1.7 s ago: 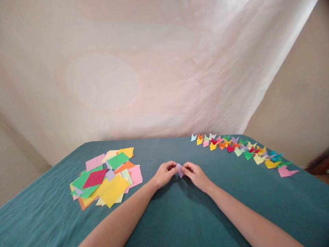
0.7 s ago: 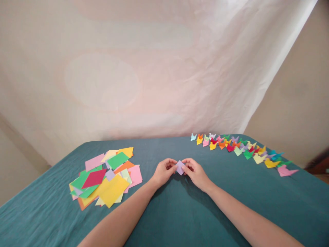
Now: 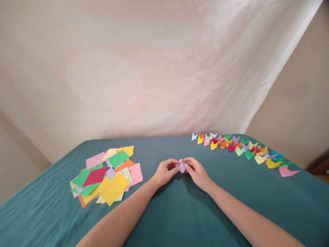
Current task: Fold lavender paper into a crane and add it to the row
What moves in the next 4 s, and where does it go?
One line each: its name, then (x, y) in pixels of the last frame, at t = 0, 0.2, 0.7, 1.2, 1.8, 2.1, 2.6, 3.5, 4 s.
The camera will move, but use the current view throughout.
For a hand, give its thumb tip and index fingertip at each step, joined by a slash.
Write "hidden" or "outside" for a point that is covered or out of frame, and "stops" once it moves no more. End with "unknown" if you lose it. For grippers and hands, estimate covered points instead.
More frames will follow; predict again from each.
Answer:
left hand: (181, 168)/(181, 165) (182, 171)/(182, 164) (180, 168)/(180, 162) (180, 168)/(180, 161) (179, 167)/(180, 160) (179, 166)/(180, 160) (179, 167)/(180, 160) (181, 175)/(182, 164) (181, 175)/(183, 166)

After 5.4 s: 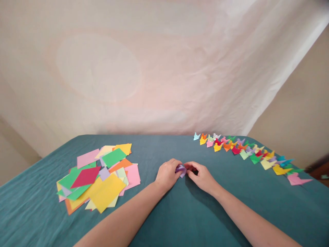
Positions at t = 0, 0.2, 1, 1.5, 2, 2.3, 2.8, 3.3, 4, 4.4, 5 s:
left hand: (181, 172)/(183, 166) (182, 171)/(183, 166) (181, 170)/(182, 166) (181, 171)/(183, 165) (180, 167)/(184, 165) (180, 166)/(184, 165) (185, 169)/(185, 164) (182, 167)/(185, 166) stops
right hand: (189, 171)/(183, 167) (189, 169)/(183, 166) (185, 169)/(182, 169) stops

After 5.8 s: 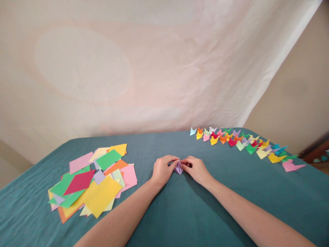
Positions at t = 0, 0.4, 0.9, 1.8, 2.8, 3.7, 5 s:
left hand: (178, 161)/(181, 161) (178, 161)/(181, 161) (181, 167)/(181, 162) (181, 170)/(182, 163) (180, 168)/(182, 164) (180, 169)/(181, 169) (181, 169)/(183, 168)
right hand: (181, 165)/(179, 164) (181, 165)/(179, 164) (183, 165)/(180, 165) (183, 166)/(181, 166) (182, 165)/(180, 166) (183, 166)/(183, 169) (188, 172)/(184, 170)

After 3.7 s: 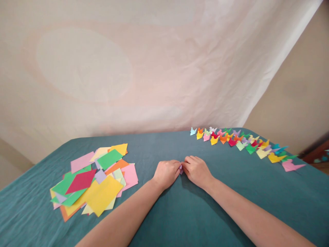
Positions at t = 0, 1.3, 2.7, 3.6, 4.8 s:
right hand: (183, 166)/(183, 168) (188, 171)/(184, 170) (183, 165)/(184, 168) (184, 167)/(186, 171) (186, 169)/(183, 170)

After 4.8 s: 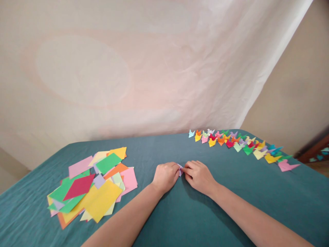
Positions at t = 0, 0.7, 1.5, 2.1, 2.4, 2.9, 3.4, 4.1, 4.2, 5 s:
left hand: (180, 170)/(181, 170) (180, 172)/(181, 171) (178, 175)/(181, 172) (179, 176)/(182, 171) (178, 175)/(181, 171) (177, 175)/(182, 171) (176, 176)/(184, 171) (172, 181)/(183, 177) (172, 182)/(182, 180) (172, 183)/(180, 181)
right hand: (186, 172)/(183, 173) (186, 174)/(184, 174) (187, 173)/(185, 174) (189, 172)/(184, 173) (189, 172)/(181, 168) (190, 172)/(179, 166) (189, 171)/(180, 169) (189, 171)/(181, 170) (189, 171)/(180, 169) (187, 172)/(182, 172)

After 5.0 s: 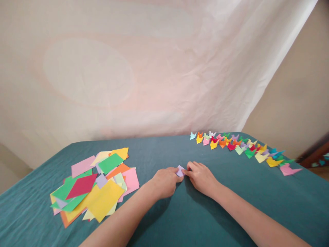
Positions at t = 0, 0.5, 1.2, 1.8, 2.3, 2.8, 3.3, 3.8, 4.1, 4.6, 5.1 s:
left hand: (175, 184)/(182, 183) (175, 185)/(181, 184) (177, 187)/(182, 183) (177, 185)/(183, 180) (174, 184)/(182, 176) (174, 183)/(182, 178) (173, 182)/(181, 178) (178, 175)/(182, 174) (179, 175)/(183, 170) (179, 172)/(183, 169) (176, 170)/(181, 166)
right hand: (189, 174)/(184, 174) (190, 172)/(184, 171) (192, 173)/(184, 169) (191, 173)/(184, 171) (187, 174)/(184, 174) (187, 178)/(185, 181) (188, 176)/(184, 180) (191, 172)/(183, 173) (191, 172)/(182, 172) (191, 173)/(182, 173) (187, 174)/(180, 171)

